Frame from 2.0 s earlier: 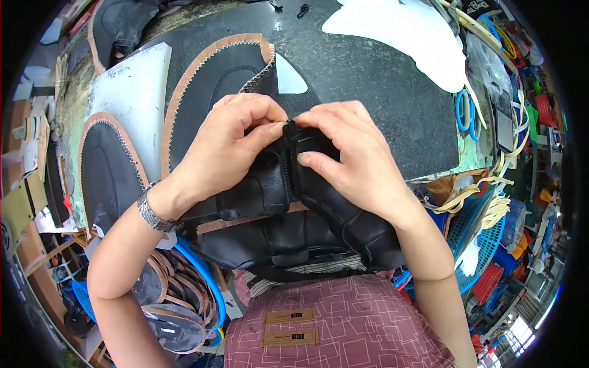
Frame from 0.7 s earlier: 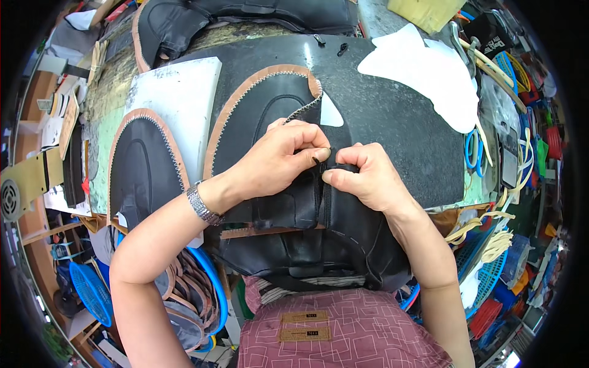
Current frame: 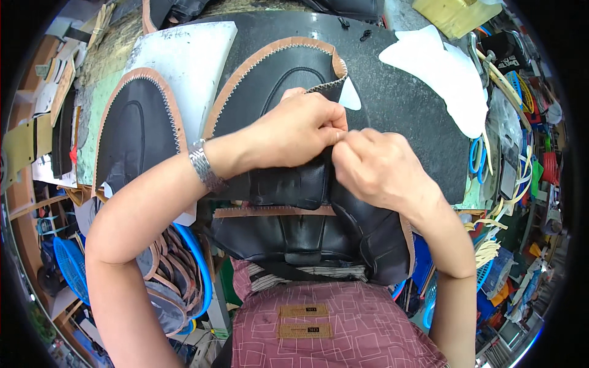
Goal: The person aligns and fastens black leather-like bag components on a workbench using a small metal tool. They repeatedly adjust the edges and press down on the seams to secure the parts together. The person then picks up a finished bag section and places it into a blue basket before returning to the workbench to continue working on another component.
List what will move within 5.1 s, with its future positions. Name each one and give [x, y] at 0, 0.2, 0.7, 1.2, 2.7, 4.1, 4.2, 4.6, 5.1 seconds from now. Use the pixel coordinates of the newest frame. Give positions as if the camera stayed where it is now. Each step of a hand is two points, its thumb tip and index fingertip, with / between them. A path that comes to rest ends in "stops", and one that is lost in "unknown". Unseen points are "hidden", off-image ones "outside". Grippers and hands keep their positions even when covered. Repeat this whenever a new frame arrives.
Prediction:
black shoe vamp with tan trim: [274, 106] [277, 113] [280, 103] [280, 93] [297, 99] [147, 17] outside outside outside
black padded heel panel with tan trim: [373, 225] [376, 233] [381, 216] [382, 220] [387, 240] [406, 31] outside outside outside
black shoe vamp with tan trim: [138, 133] [138, 133] [138, 133] [138, 133] [138, 133] [138, 133] [138, 133] [132, 147] [313, 142]
left hand: [336, 137]/[334, 135] [342, 159]/[338, 156] [352, 123]/[354, 119] [359, 123]/[356, 116] [368, 170]/[377, 148] outside unknown
right hand: [345, 168]/[350, 165] [345, 198]/[346, 191] [360, 160]/[360, 153] [366, 152]/[367, 148] [376, 201]/[374, 190] outside unknown

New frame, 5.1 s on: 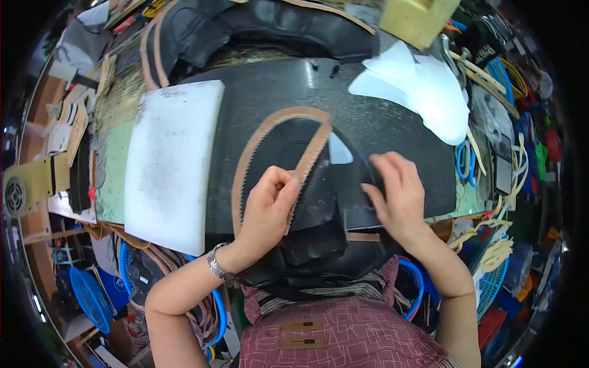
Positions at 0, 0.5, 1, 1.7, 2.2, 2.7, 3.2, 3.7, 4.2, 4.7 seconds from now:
black shoe vamp with tan trim: [294, 179] [283, 189] [278, 199] [276, 191] [274, 181] [272, 181] [273, 180] [272, 184] [284, 175] [285, 175]
black padded heel panel with tan trim: [354, 258] [354, 258] [354, 258] [354, 258] [354, 258] [354, 258] [354, 258] [354, 258] [319, 258] [378, 210]
small black zipper slider: [335, 70] [335, 70] [335, 70] [335, 70] [335, 69] [344, 183] [344, 195] [347, 202] hidden hidden
left hand: [295, 181]/[293, 190] [336, 222]/[361, 200] [328, 230]/[331, 185] [339, 219]/[334, 191] [331, 212]/[329, 207] [332, 211]/[330, 205] [331, 210]/[328, 204] [340, 197]/[337, 192] [349, 182]/[345, 177] [340, 193]/[339, 193]
right hand: [367, 185]/[370, 173] [329, 210]/[332, 196] [337, 214]/[340, 207] [338, 199]/[342, 194] [340, 71]/[336, 63] [353, 189]/[340, 173] [347, 202]/[340, 189] [349, 207]/[355, 199] [255, 266]/[237, 246] [388, 177]/[394, 165]

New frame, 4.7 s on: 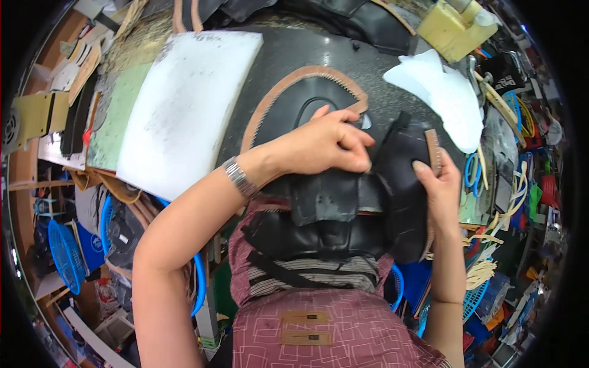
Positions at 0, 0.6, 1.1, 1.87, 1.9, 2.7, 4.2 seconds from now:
black shoe vamp with tan trim: [313, 138] [311, 142] [315, 142] [309, 145] [309, 146] [303, 146] [296, 148]
black padded heel panel with tan trim: [400, 189] [397, 201] [394, 221] [393, 221] [393, 221] [384, 211] [375, 212]
left hand: [363, 167]/[359, 169] [361, 163]/[358, 166] [360, 159]/[354, 164] [360, 169]/[352, 166] [360, 169]/[352, 166] [358, 165]/[348, 164] [352, 174]/[344, 172]
right hand: [410, 162]/[415, 153] [379, 170]/[384, 163] [366, 207]/[377, 199] [364, 200]/[376, 193] [364, 198]/[376, 192] [355, 196]/[353, 185] [352, 202]/[351, 198]

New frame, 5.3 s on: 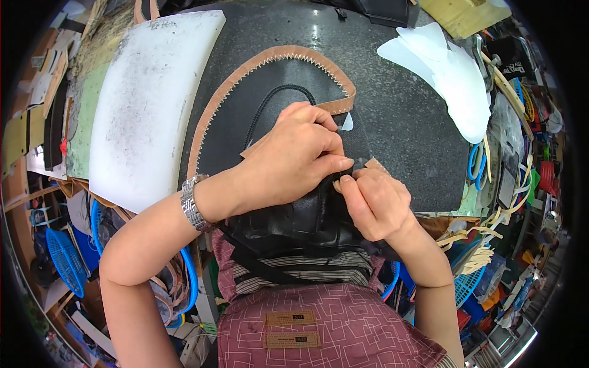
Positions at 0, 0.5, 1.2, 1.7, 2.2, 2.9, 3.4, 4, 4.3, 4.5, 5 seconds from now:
black shoe vamp with tan trim: [271, 140] [273, 140] [270, 139] [267, 127] [294, 125] outside outside outside outside outside outside
black padded heel panel with tan trim: [368, 212] [368, 212] [367, 213] [368, 205] [371, 210] outside outside outside outside [341, 9] outside
black padded heel panel with tan trim: [294, 242] [294, 242] [294, 242] [294, 242] [294, 242] [294, 242] [296, 229] [310, 98] [325, 109] stops
left hand: [343, 167]/[330, 160] [341, 167]/[331, 162] [337, 173]/[328, 166] [340, 148]/[336, 140] [260, 81]/[248, 46] outside [244, 259]/[268, 252] [226, 118]/[225, 62] outside/[133, 14] outside/[153, 14] [144, 4]/[161, 7]
right hand: [347, 186]/[346, 178] [338, 201]/[338, 195] [337, 204]/[336, 200] [336, 212]/[338, 205] [390, 216]/[412, 185] outside [341, 248]/[338, 218] [356, 115]/[364, 61] outside outside outside

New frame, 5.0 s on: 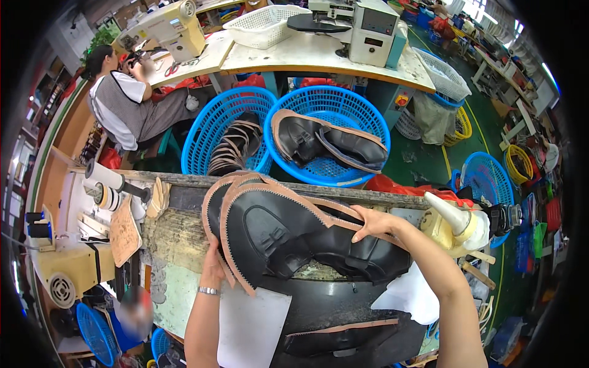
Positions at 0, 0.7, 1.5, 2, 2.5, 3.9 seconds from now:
black shoe vamp with tan trim: [217, 210] [256, 106] [290, 140] hidden hidden hidden
black shoe vamp with tan trim: [265, 232] [307, 165] [297, 127] [291, 127] hidden hidden
black padded heel panel with tan trim: [361, 250] [392, 178] [336, 171] [334, 150] [324, 197] [324, 197]
left hand: [217, 236]/[227, 230] [250, 137]/[266, 136] [318, 135]/[321, 148] [345, 169]/[337, 162] [161, 363]/[158, 352] outside
right hand: [355, 243]/[349, 210] [382, 165]/[358, 145] [328, 135]/[324, 143] [347, 128]/[351, 115] unknown

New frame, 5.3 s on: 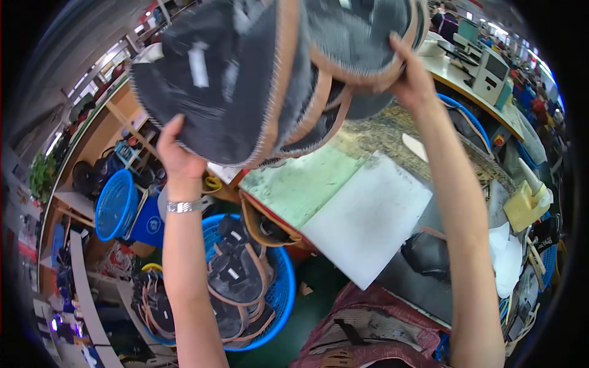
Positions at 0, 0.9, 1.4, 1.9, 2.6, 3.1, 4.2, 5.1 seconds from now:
black padded heel panel with tan trim: [431, 256] [431, 256] [431, 256] [431, 256] [431, 256] [431, 256] [426, 248] [479, 177]
stack of black shoe vamps with tan trim: [276, 74] [334, 131] stops
black shoe vamp with white label: [207, 83] [305, 141] [312, 149] [321, 147] [302, 172] [302, 179] [441, 319] [460, 309]
left hand: [168, 124]/[183, 106] [296, 111]/[293, 101] [303, 120]/[303, 116] [289, 167]/[291, 165] [256, 184]/[261, 178] [282, 189]/[288, 180] [428, 290]/[426, 286] [433, 282]/[431, 279]
right hand: [389, 36]/[376, 35] [340, 101]/[334, 98] [304, 105]/[303, 100] [304, 101]/[307, 99] [294, 115]/[296, 123] [277, 125]/[271, 126] [450, 268]/[461, 236] [527, 237]/[528, 232]

